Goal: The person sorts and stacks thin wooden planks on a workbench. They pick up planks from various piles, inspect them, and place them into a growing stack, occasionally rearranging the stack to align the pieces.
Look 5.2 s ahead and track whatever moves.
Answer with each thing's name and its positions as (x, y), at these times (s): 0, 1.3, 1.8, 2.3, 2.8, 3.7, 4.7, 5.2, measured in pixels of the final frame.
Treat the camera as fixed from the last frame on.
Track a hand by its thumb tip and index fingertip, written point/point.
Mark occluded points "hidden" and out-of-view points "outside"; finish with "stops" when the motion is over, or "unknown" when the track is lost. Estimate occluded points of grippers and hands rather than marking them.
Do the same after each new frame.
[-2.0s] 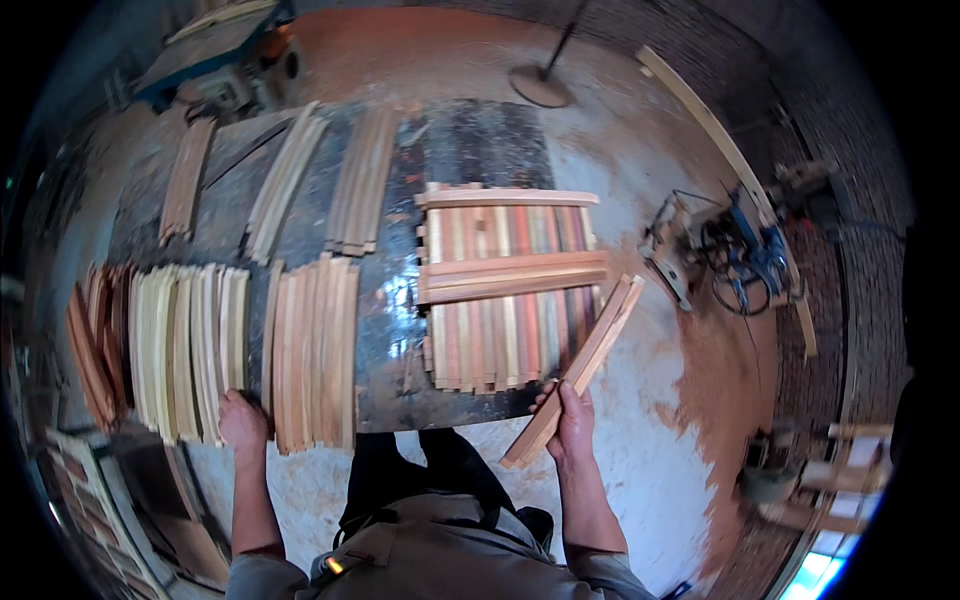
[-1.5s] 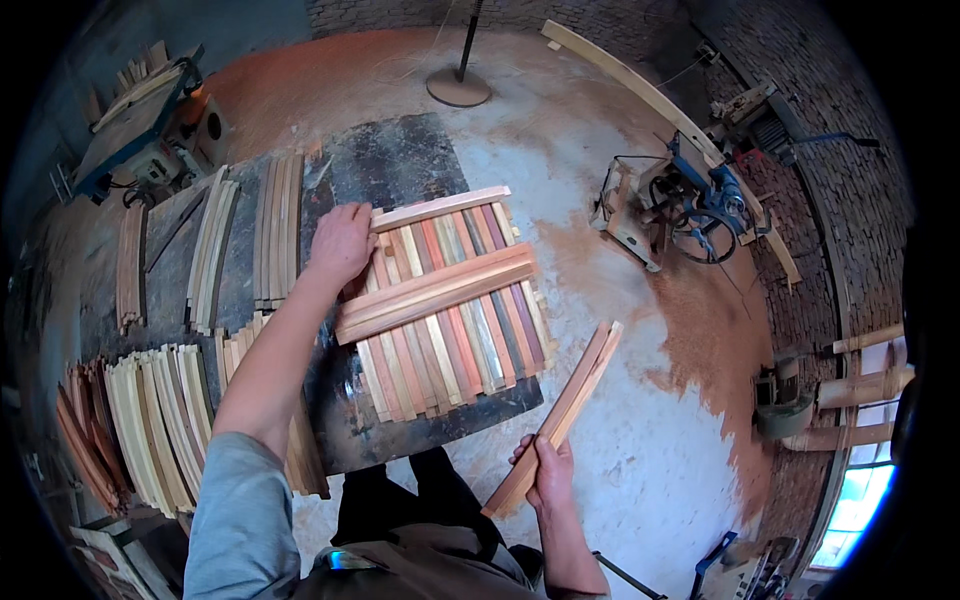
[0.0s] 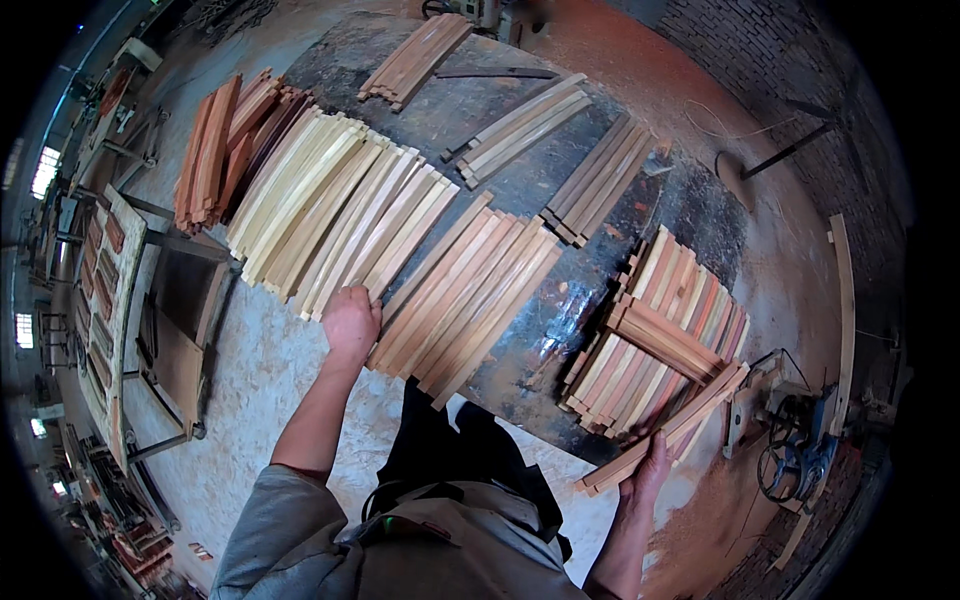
small bundle of reddish-brown planks: (672, 429) (668, 414) (673, 433) (651, 444) (638, 448) stops
bundle of salmon-orange planks: (669, 340) (669, 340) (677, 350) (648, 385) (615, 404) (620, 396) (607, 398) (611, 402)
left hand: (377, 303)/(363, 299) (387, 293)/(377, 280) (627, 343)/(654, 306) (594, 418)/(593, 377) (577, 425)/(575, 422) (575, 438)/(583, 427) (562, 434)/(563, 426) (560, 439)/(571, 419)
right hand: (662, 430)/(657, 425) (660, 408)/(651, 409) (655, 431)/(652, 429) (640, 443)/(638, 432) (633, 455)/(626, 435) (645, 462)/(622, 430) (634, 452)/(613, 426) (636, 453)/(616, 429)

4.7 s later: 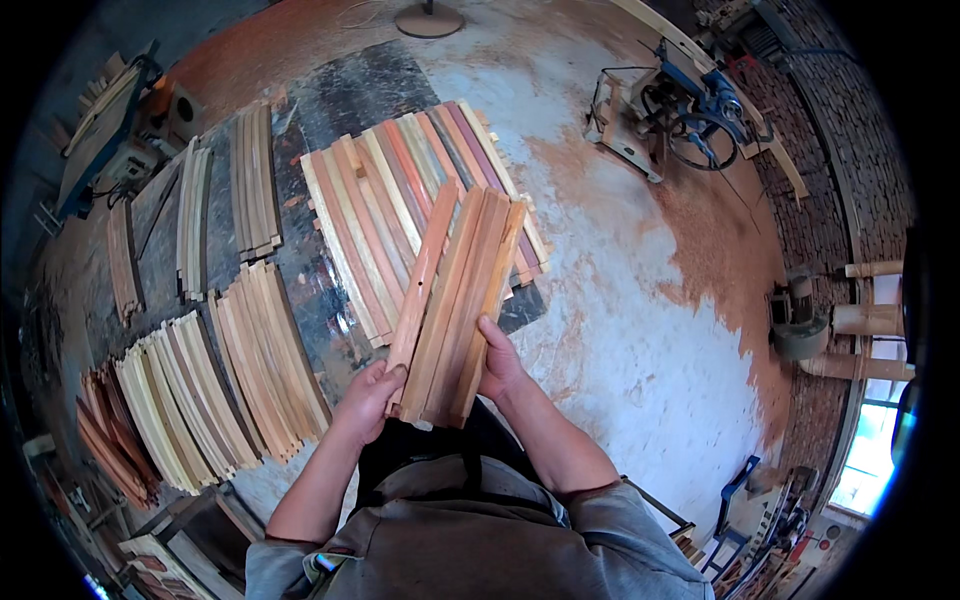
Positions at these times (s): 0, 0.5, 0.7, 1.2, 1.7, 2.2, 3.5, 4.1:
small bundle of reddish-brown planks: (475, 307) (475, 309) (473, 309) (472, 315) (466, 307) (465, 303) (478, 289) (326, 323)
bundle of salmon-orange planks: (429, 297) (430, 298) (429, 297) (441, 297) (435, 297) (450, 285) (459, 274) (304, 308)
left hand: (403, 371)/(410, 360) (398, 379)/(404, 351) (400, 381)/(402, 349) (421, 391)/(406, 347) (446, 403)/(414, 353) (450, 396)/(410, 339) (495, 394)/(427, 334) (368, 413)/(296, 357)
right hand: (481, 312)/(449, 313) (474, 315)/(441, 317) (473, 317)/(441, 317) (470, 323)/(446, 319) (469, 331)/(441, 329) (492, 317)/(460, 313) (513, 302)/(470, 296) (356, 344)/(316, 348)

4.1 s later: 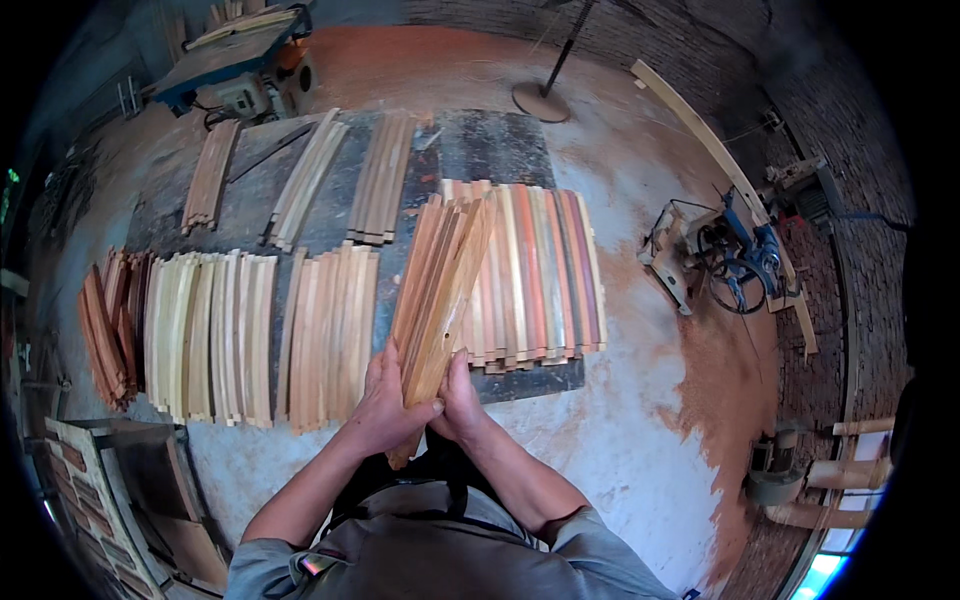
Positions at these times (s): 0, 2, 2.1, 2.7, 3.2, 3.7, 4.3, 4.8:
small bundle of reddish-brown planks: (447, 318) (93, 299) (93, 321) stops
bundle of salmon-orange planks: (420, 300) (100, 298) (100, 321) stops
pale yellow plank: (445, 271) (445, 271) (445, 271) (448, 265) (439, 271) (405, 305) stops
yellowish-tan plank: (483, 271) (483, 271) (483, 271) (483, 271) (474, 273) (420, 306) stops
left hand: (435, 410)/(383, 340) (102, 313)/(86, 296) (135, 305)/(125, 288) (457, 344)/(440, 326) (435, 335)/(439, 330) (409, 378)/(412, 370) (424, 390)/(407, 383) (411, 396)/(385, 381)
right hand: (455, 347)/(407, 339) (463, 383)/(459, 386) (472, 383)/(467, 387) (487, 369)/(481, 371) (483, 326)/(468, 333) (428, 383)/(421, 386) (440, 408)/(438, 396) (529, 368)/(525, 368)

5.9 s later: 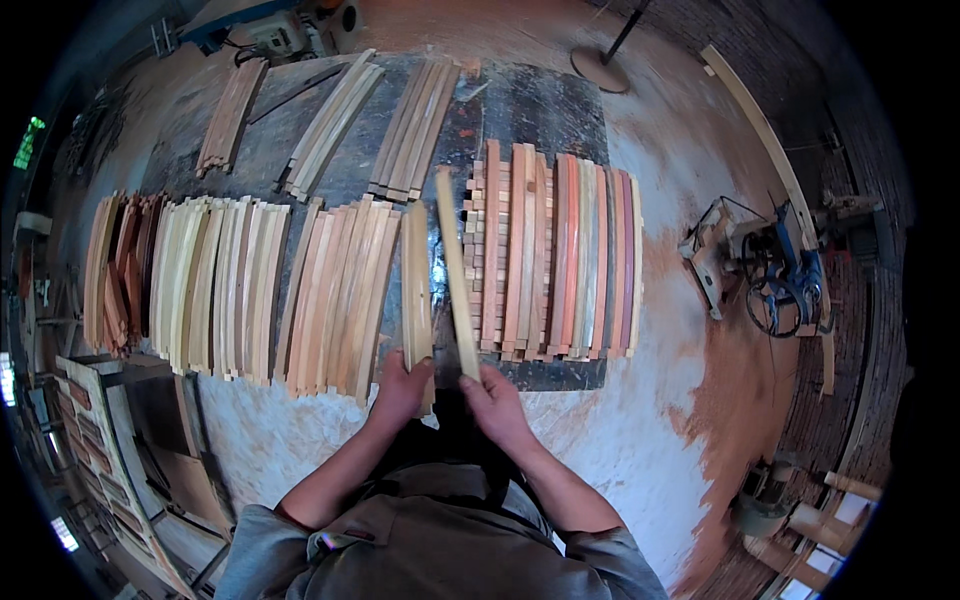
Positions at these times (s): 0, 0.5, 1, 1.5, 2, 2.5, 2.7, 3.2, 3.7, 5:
pale yellow plank: (411, 292) (419, 289) (220, 273) (172, 288) (192, 285) stops
yellowish-tan plank: (423, 292) (434, 286) (234, 272) (185, 288) (201, 286) stops
cream-yellow plank: (454, 274) (444, 284) (247, 270) (198, 287) (210, 286) stops
gray-green plank: (590, 258) (590, 258) (590, 258) (590, 258) (590, 258) (590, 258) (593, 259) (564, 294) (476, 267) (208, 285)
tan plank with a dark knot: (581, 256) (581, 256) (581, 256) (581, 256) (581, 256) (582, 258) (585, 258) (578, 300) (574, 292) (516, 304)
left hand: (427, 363)/(424, 352) (447, 358)/(432, 352) (245, 348)/(221, 337) (193, 354)/(170, 342) (369, 303)/(362, 272) (571, 328)/(563, 322) (600, 303)/(597, 309) (538, 389)/(543, 369) (454, 372)/(458, 346) (220, 349)/(210, 350)
right hand: (463, 381)/(463, 372) (429, 402)/(448, 371) (469, 378)/(474, 352) (517, 371)/(515, 366) (579, 359)/(574, 362) (600, 357)/(588, 353) (612, 343)/(596, 338) (577, 313)/(563, 298) (592, 293)/(556, 298) (511, 314)/(499, 316)

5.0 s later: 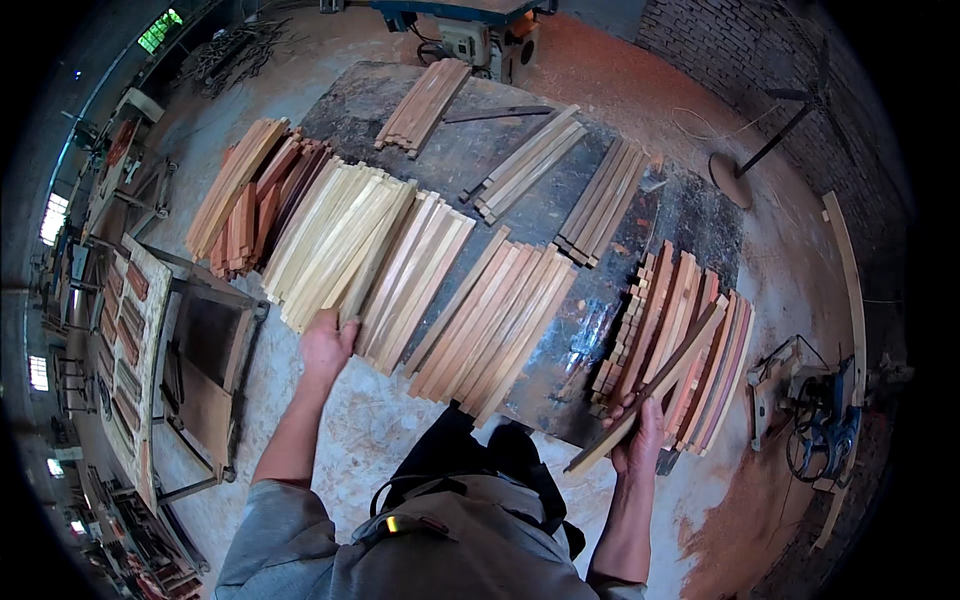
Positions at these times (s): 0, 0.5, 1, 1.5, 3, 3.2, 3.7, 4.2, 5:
tan plank with a dark knot: (655, 387) (622, 365) (605, 371) (599, 362) (573, 367) (575, 365) (577, 361) (584, 358) (560, 350)
left hand: (357, 322)/(343, 317) (340, 317)/(326, 305) (337, 315)/(321, 302) (348, 319)/(334, 298) (523, 433)/(528, 427) (531, 439)/(532, 427) (527, 433)/(520, 419) (529, 430)/(525, 408) (515, 427)/(514, 393)
right hand: (654, 394)/(642, 392) (619, 370)/(603, 369) (608, 366)/(592, 365) (603, 361)/(585, 360) (559, 378)/(560, 359) (557, 378)/(561, 362) (553, 384)/(552, 380) (559, 383)/(556, 374) (530, 378)/(536, 366)

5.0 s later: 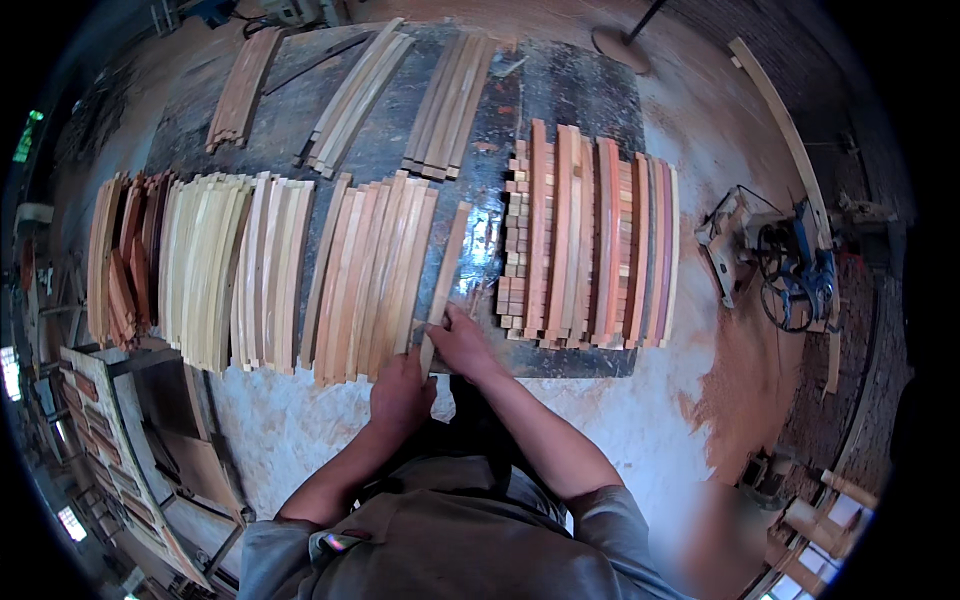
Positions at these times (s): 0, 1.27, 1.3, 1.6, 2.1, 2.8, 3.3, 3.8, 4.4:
tan plank with a dark knot: (444, 285) (486, 277) stops
pair of salmon-pink planks: (549, 232) (546, 224) (544, 224) (549, 224) (547, 221) (534, 238) (529, 248) (525, 270) (527, 273)
red-orange planks: (609, 240) (609, 240) (609, 240) (609, 240) (609, 240) (615, 236) (582, 262) (546, 278) (547, 279)
left hand: (432, 382)/(417, 346) (529, 314)/(514, 286) (530, 311)/(516, 285) (527, 311)/(517, 293) (543, 304)/(516, 280) (514, 325)/(488, 286) (504, 331)/(493, 305) (498, 363)/(503, 355) (510, 370)/(511, 360)
right hand: (426, 325)/(433, 308) (569, 341)/(563, 343) (569, 341)/(563, 343) (558, 343)/(548, 343) (558, 350)/(545, 346) (585, 312)/(608, 302) (560, 355)/(567, 334) (517, 369)/(529, 344) (563, 338)/(558, 328)

